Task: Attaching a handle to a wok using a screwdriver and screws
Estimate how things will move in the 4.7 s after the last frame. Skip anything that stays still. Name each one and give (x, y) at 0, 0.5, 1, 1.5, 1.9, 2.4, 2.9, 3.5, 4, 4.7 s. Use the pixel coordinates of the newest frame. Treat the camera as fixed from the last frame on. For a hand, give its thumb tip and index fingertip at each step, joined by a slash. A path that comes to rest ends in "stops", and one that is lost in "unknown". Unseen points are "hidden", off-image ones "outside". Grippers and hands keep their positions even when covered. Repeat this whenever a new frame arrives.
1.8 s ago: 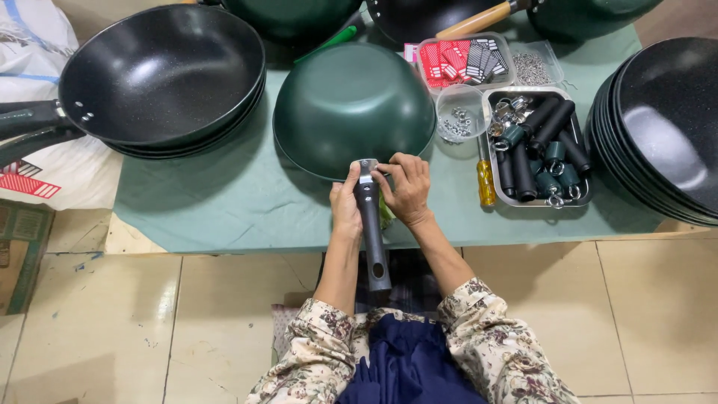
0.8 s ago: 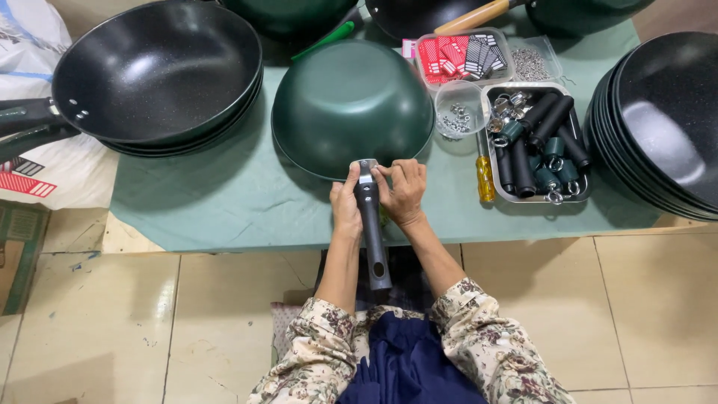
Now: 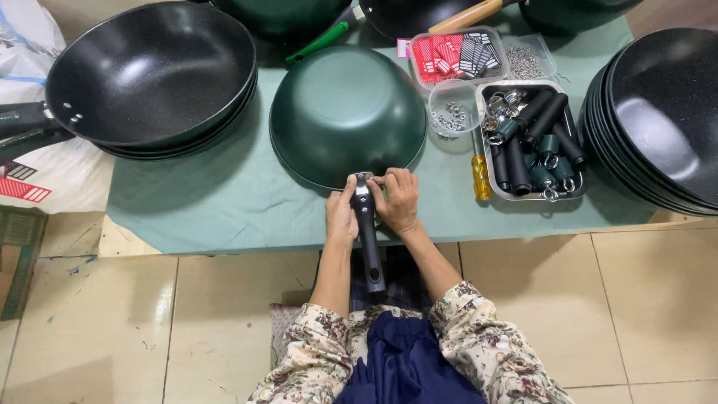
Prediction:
small silver screw: hidden hidden hidden hidden hidden hidden hidden hidden (424, 115) (334, 175)
small silver nut: hidden hidden hidden hidden hidden hidden hidden hidden (430, 111) (378, 149)
left hand: (357, 171)/(356, 178) (372, 184)/(339, 188) (393, 164)/(391, 144) (443, 107)/(445, 107) (440, 98)/(437, 101) (431, 97)/(431, 105) (431, 95)/(431, 102) (443, 90)/(442, 89) (421, 118)/(417, 116) (333, 176)/(337, 179)
right hand: (368, 180)/(377, 182) (369, 181)/(379, 182) (397, 162)/(400, 159) (454, 116)/(448, 116) (450, 115)/(444, 115) (442, 116)/(446, 117) (441, 115)/(442, 113) (450, 99)/(451, 100) (439, 114)/(428, 111) (382, 147)/(368, 147)

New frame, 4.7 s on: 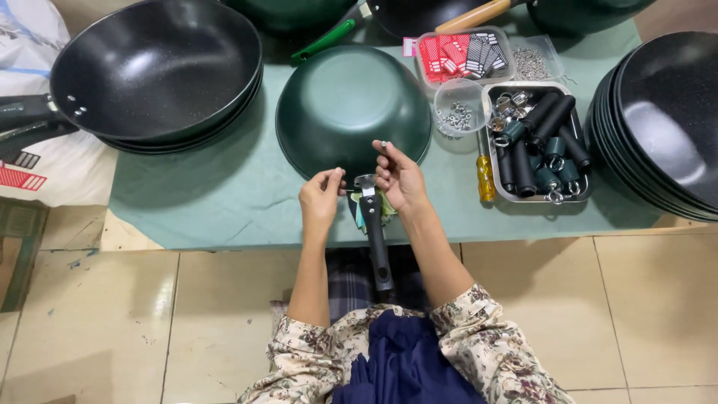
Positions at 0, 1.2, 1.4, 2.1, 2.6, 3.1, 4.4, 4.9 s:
green wok with black handle: (353, 114) (350, 100) stops
left hand: (338, 171)/(342, 174) (343, 158)/(342, 164) (357, 159)/(343, 160) stops
right hand: (388, 142)/(374, 142) (390, 180)/(383, 188) (369, 165)/(369, 177) (353, 176)/(356, 168) (358, 175)/(359, 168) (367, 171)/(368, 165) (401, 152)/(397, 146) (368, 160)/(359, 142)

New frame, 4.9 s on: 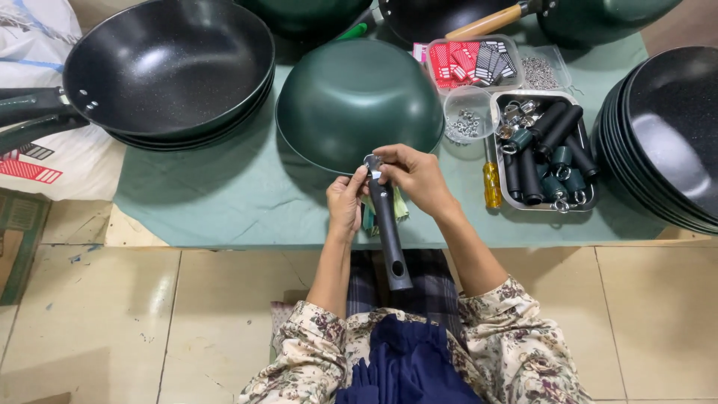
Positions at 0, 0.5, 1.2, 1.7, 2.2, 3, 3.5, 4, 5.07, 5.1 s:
right hand: (383, 169)/(375, 151) (366, 168)/(366, 167) (364, 161)/(367, 170) (361, 163)/(373, 171) (359, 168)/(375, 170) (359, 177)/(377, 166) (359, 176)/(361, 162) (359, 182)/(383, 172) (385, 162)/(370, 171) (383, 162)/(365, 169)

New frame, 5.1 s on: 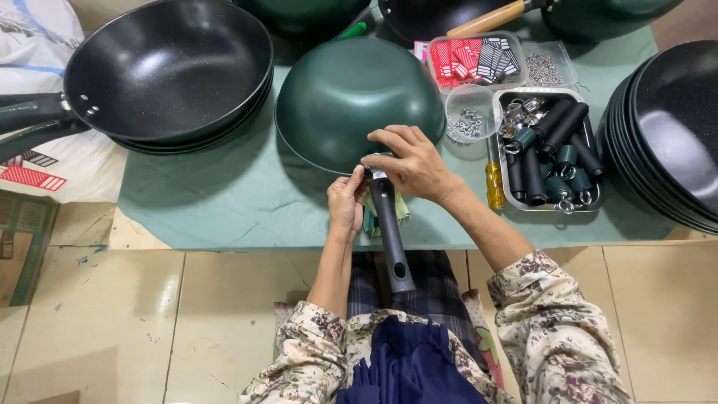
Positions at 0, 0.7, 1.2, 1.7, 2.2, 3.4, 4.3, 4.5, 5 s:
green wok with black handle: (360, 105) (360, 107) (359, 107) (359, 107) (357, 116) (357, 122) (361, 167) (368, 177) (390, 195)
green patterned cloth: (376, 211) (376, 211) (376, 211) (376, 211) (376, 211) (476, 188) (464, 207) stops
left hand: (361, 166)/(361, 179) (359, 168)/(360, 181) (358, 169)/(359, 182) (357, 171)/(358, 184) (354, 181)/(353, 195) (348, 188)/(345, 202) (308, 231)/(292, 213) (319, 243)/(289, 219) (329, 234)/(279, 207)
right hand: (384, 154)/(366, 161) (359, 167)/(372, 163) (359, 167)/(371, 165) (360, 166)/(370, 165) (406, 182)/(403, 180) (479, 190)/(479, 180) (438, 184)/(426, 163) (445, 201)/(434, 178) (478, 199)/(458, 179)

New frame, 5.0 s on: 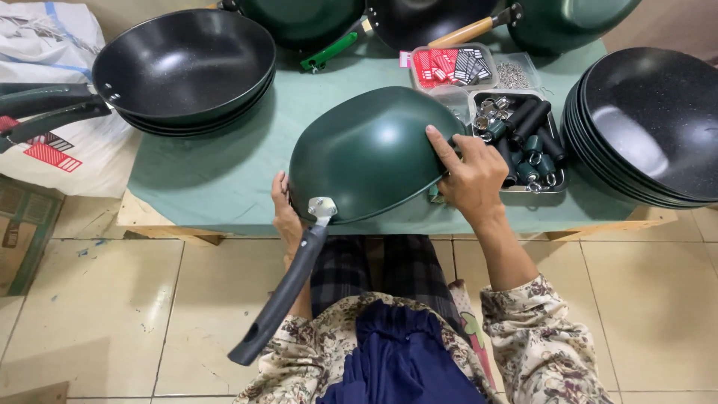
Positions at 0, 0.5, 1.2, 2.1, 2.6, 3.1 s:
green wok with black handle: (376, 155) (368, 129) (360, 130) (367, 126) (362, 121) (362, 120)
green patterned cloth: (435, 194) (435, 194) (435, 194) (435, 194) (435, 194) (452, 163)
left hand: (323, 199)/(279, 171) (289, 169)/(293, 188) (298, 169)/(299, 175) (317, 184)/(316, 184) (313, 169)/(307, 171) (379, 207)/(386, 203)
right hand: (448, 149)/(430, 132) (450, 86)/(455, 81) (438, 117)/(443, 99) (444, 105)/(445, 91) (441, 115)/(443, 104) (462, 169)/(457, 158)

